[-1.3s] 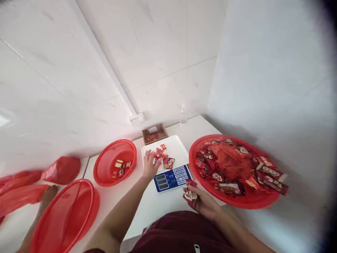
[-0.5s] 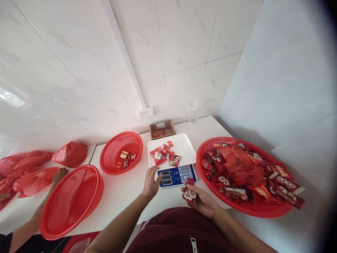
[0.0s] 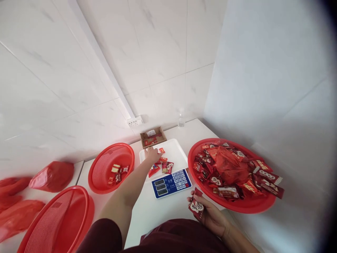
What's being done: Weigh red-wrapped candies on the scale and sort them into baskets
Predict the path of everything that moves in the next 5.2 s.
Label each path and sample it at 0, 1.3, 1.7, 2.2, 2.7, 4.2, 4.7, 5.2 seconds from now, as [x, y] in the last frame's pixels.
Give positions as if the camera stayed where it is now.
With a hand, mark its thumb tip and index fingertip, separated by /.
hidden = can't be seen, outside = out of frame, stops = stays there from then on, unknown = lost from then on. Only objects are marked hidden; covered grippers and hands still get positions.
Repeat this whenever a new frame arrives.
red plastic basket: [112, 168] [112, 168] [112, 168] [112, 168] [112, 168] [72, 178] stops
red plastic basket: [57, 225] [57, 225] [57, 225] [57, 225] [49, 235] [110, 188] stops
handful of dark red wrapped candies: [197, 205] [188, 208] [189, 209] [193, 206] [167, 214] [167, 217] [170, 214] [183, 212]
left hand: [162, 152]/[158, 153] [163, 183]/[162, 175] [165, 177]/[162, 169] [141, 173]/[142, 169] [96, 218]/[85, 216] [90, 187]/[85, 180] [162, 173]/[156, 157] [167, 164]/[165, 157]
right hand: [192, 196]/[192, 193] [183, 201]/[183, 197] [185, 200]/[186, 196] [188, 198]/[188, 194] [162, 205]/[162, 203] [161, 209]/[163, 206] [165, 206]/[166, 203] [179, 203]/[180, 200]

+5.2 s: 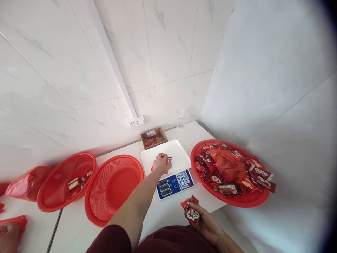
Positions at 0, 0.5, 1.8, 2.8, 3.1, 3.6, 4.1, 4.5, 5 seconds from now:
bunch of assorted red candy packets: [163, 162] [133, 162] [113, 188] stops
handful of dark red wrapped candies: [192, 212] [186, 205] [163, 161] [157, 164] stops
left hand: [171, 164]/[167, 157] [137, 164]/[136, 157] [142, 198]/[142, 188] [152, 200]/[152, 190] [157, 199]/[155, 190] [175, 195]/[173, 192] [175, 203]/[172, 198] [173, 202]/[172, 196] [157, 209]/[158, 203]
right hand: [188, 202]/[187, 199] [183, 197]/[182, 194] [163, 154]/[164, 156] [216, 187]/[213, 179] [215, 174]/[214, 175] [215, 173]/[216, 177] [201, 170]/[198, 166] [203, 162]/[202, 162] [180, 161]/[180, 163]

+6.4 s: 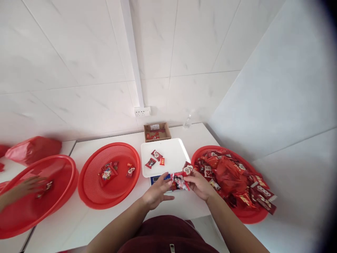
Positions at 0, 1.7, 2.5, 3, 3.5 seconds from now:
red and white candy packets: [179, 181] [152, 199] [141, 200] [140, 194] [140, 195]
left hand: [170, 182]/[169, 174] [150, 185]/[151, 189] [138, 189]/[140, 190] [138, 184]/[138, 187] [138, 185]/[140, 186]
right hand: [182, 177]/[183, 172] [199, 173]/[199, 171] [170, 163]/[170, 160] [204, 184]/[205, 172] [214, 183]/[212, 179]

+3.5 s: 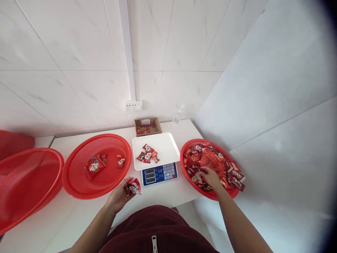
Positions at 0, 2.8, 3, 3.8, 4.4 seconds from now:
red and white candy packets: [133, 187] [128, 195] [126, 195] [155, 188] [192, 173]
left hand: [131, 178]/[133, 178] [128, 181]/[132, 184] [127, 181]/[131, 183] [152, 184]/[152, 179] [155, 167]/[151, 147]
right hand: [200, 171]/[199, 168] [190, 173]/[190, 164] unknown

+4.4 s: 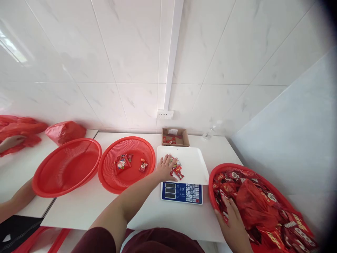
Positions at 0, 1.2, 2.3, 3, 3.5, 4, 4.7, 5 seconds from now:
handful of dark red wrapped candies: [173, 168] [177, 164] [129, 181] [128, 187] [131, 174] [91, 175] [69, 172] [69, 172]
left hand: [178, 182]/[176, 159] [179, 169]/[175, 158] [134, 168]/[130, 177] [129, 174]/[126, 183] [123, 161]/[126, 167] [73, 169]/[80, 170] [103, 185]/[105, 183] [140, 183]/[142, 181]
right hand: [218, 209]/[222, 197] [197, 186]/[191, 180] [179, 171]/[176, 167] [170, 165]/[168, 161] [125, 183]/[127, 177] [72, 179]/[75, 174] [171, 182]/[172, 177] [223, 201]/[224, 194]

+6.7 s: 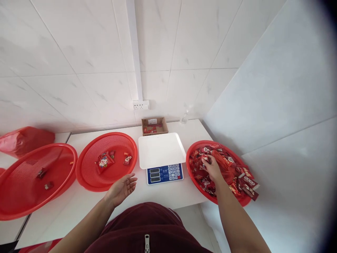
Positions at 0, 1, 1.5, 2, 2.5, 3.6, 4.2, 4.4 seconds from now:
left hand: [133, 176]/[134, 174] [125, 178]/[126, 177] [128, 176]/[129, 175] [131, 175]/[132, 173] [133, 173]/[134, 172] [127, 176]/[128, 176] [128, 177]/[129, 176] [131, 177]/[132, 176]

